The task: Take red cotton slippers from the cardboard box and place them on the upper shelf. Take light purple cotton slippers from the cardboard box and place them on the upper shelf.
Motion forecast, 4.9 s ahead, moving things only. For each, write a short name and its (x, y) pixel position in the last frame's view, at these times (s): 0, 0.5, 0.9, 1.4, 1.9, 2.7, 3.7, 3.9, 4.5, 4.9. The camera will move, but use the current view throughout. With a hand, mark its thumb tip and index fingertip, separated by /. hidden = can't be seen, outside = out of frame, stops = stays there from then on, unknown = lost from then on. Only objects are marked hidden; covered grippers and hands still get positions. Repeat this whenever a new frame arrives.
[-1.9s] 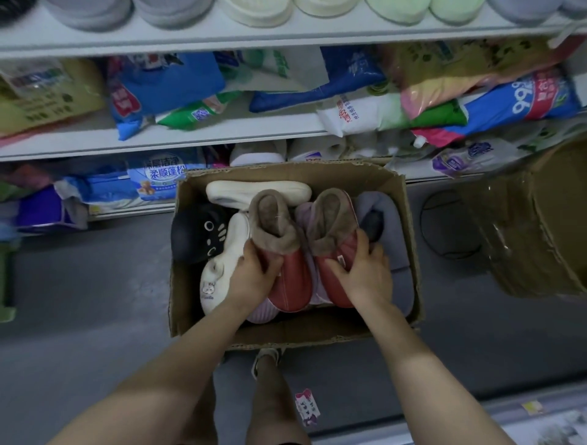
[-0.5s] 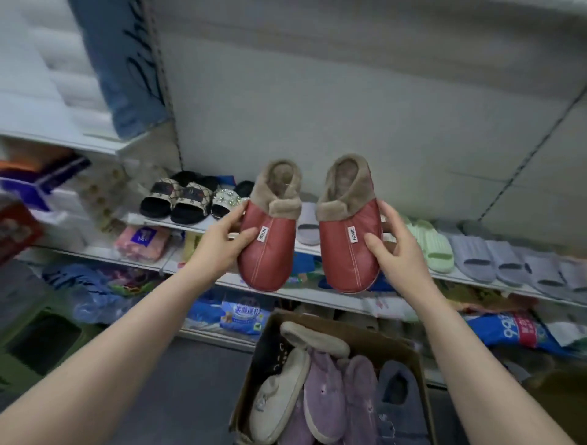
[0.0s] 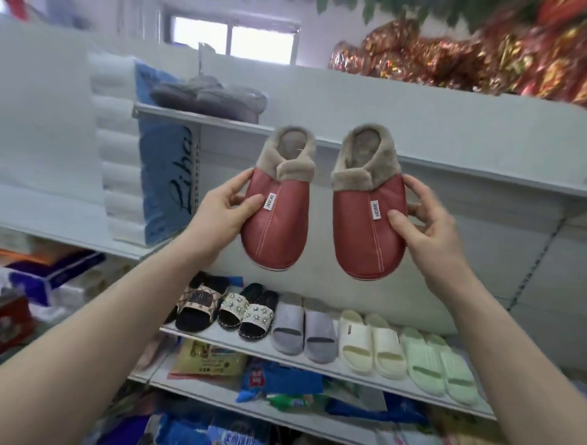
red fur-lined slipper: (278, 199) (298, 117) (301, 111) (300, 111) (299, 112) hidden hidden hidden hidden hidden
red fur-lined slipper: (369, 202) (351, 121) (340, 116) (332, 121) (327, 120) hidden hidden hidden hidden hidden
left hand: (263, 197)/(257, 166) (279, 110)/(287, 109) (307, 105)/(301, 110) (306, 124)/(310, 116) (305, 124)/(307, 116) (328, 294)/(331, 279) outside outside outside outside
right hand: (389, 212)/(399, 176) (368, 117)/(362, 121) (336, 110)/(349, 118) (333, 121)/(336, 116) (324, 127)/(330, 116) (404, 314)/(401, 299) outside outside outside outside

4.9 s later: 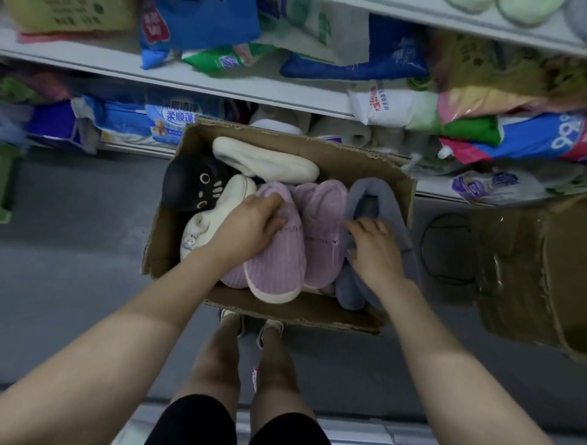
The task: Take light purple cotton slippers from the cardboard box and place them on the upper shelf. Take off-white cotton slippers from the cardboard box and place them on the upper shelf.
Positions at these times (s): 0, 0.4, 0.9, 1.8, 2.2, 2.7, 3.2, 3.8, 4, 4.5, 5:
light purple ribbed slipper: (276, 243) (226, 224) (232, 226) (183, 164) hidden hidden hidden hidden hidden hidden hidden
light purple ribbed slipper: (324, 234) (313, 231) (282, 204) (315, 167) hidden hidden hidden hidden hidden hidden hidden
gray plush rabbit slipper: (378, 237) (353, 232) stops
left hand: (284, 220)/(277, 214) (240, 233)/(240, 228) (221, 252)/(200, 214) (142, 192)/(118, 134) unknown
right hand: (351, 244)/(347, 223) (305, 224)/(307, 215) (298, 217)/(314, 190) (355, 177)/(363, 123) unknown

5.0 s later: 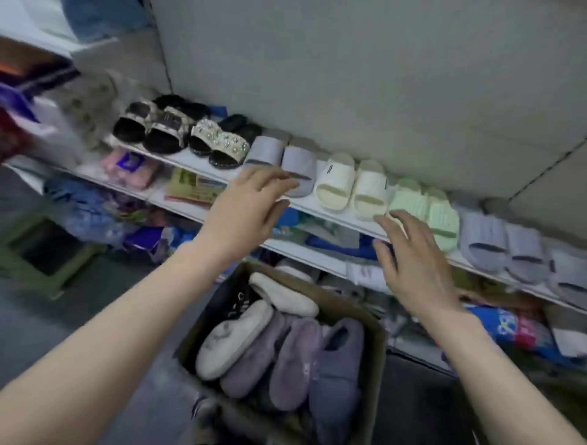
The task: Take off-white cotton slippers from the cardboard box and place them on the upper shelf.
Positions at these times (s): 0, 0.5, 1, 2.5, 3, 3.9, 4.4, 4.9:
off-white bunny slipper: (283, 295) (283, 295) (270, 287) (209, 307) (242, 318) (245, 320) (289, 279) (443, 103)
off-white bunny slipper: (234, 339) (234, 339) (237, 333) (250, 331) (294, 339) (290, 342) (354, 296) outside
left hand: (283, 200)/(290, 182) (225, 368)/(230, 347) (227, 379)/(227, 347) (198, 332)/(186, 326) (227, 338)/(218, 329) (229, 333)/(221, 321) (265, 296)/(262, 278) (393, 131)/(390, 85)
right hand: (379, 239)/(379, 218) (300, 325)/(300, 304) (291, 302)/(289, 296) (246, 328)/(247, 309) (297, 352)/(308, 323) (295, 354)/(312, 327) (360, 317)/(381, 287) outside

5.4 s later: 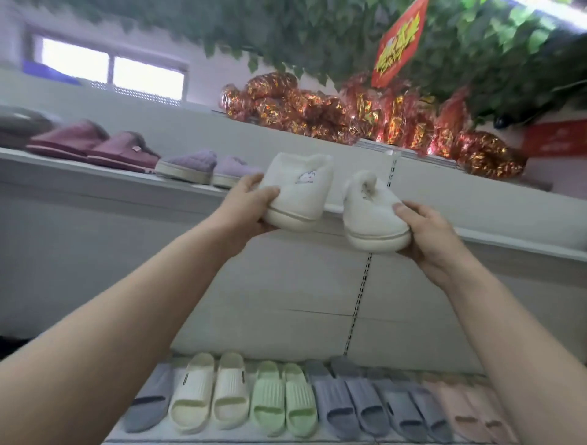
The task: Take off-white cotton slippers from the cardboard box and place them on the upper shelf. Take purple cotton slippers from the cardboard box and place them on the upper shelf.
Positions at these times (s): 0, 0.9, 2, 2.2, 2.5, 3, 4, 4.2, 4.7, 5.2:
off-white bunny slipper: (296, 191) (309, 186) hidden hidden hidden hidden hidden hidden hidden hidden
off-white bunny slipper: (374, 213) (341, 191) hidden hidden hidden hidden hidden hidden hidden hidden
left hand: (276, 190)/(277, 178) (319, 200)/(312, 183) (199, 412)/(205, 391) outside outside outside outside outside outside outside
right hand: (394, 205)/(390, 203) (343, 200)/(347, 179) (297, 408)/(303, 381) outside outside outside outside outside outside outside

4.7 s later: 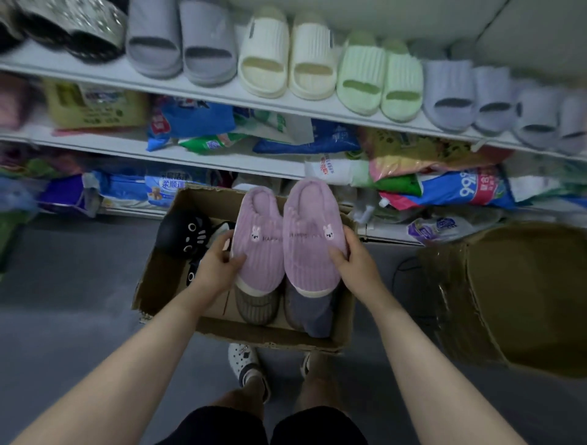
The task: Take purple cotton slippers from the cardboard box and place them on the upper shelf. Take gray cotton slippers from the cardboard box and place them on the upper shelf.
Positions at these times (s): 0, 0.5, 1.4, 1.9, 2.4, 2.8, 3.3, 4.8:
purple ribbed bunny slipper: (258, 241) (357, 132) hidden hidden hidden hidden hidden hidden
purple ribbed bunny slipper: (314, 238) (486, 138) hidden hidden hidden hidden hidden hidden
gray plush rabbit slipper: (312, 310) (312, 310) hidden hidden hidden hidden hidden (309, 263)
left hand: (246, 254)/(236, 231) (319, 154)/(314, 111) unknown
right hand: (331, 247)/(334, 223) (504, 168)/(536, 121) unknown

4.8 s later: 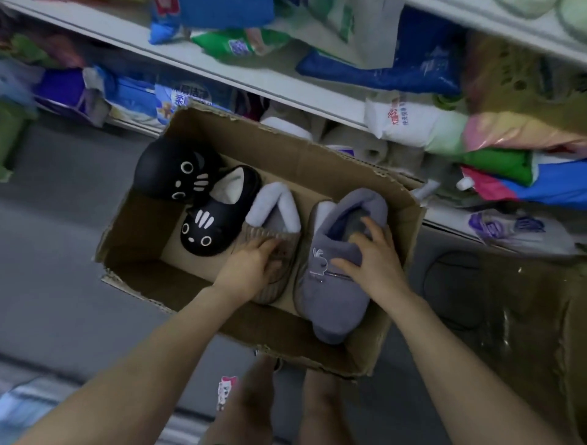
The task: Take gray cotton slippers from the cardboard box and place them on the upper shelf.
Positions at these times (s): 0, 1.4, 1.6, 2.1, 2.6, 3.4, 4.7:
gray plush rabbit slipper: (341, 261) (253, 244) (252, 245) (262, 267) outside hidden hidden
gray plush rabbit slipper: (330, 330) (316, 244) (310, 245) (376, 290) hidden hidden hidden
left hand: (282, 263)/(279, 240) (249, 267)/(232, 230) (246, 266)/(232, 229) (247, 276)/(242, 234) outside unknown
right hand: (332, 258)/(346, 245) (318, 278)/(340, 244) (312, 272)/(331, 246) (382, 299)/(410, 254) outside unknown

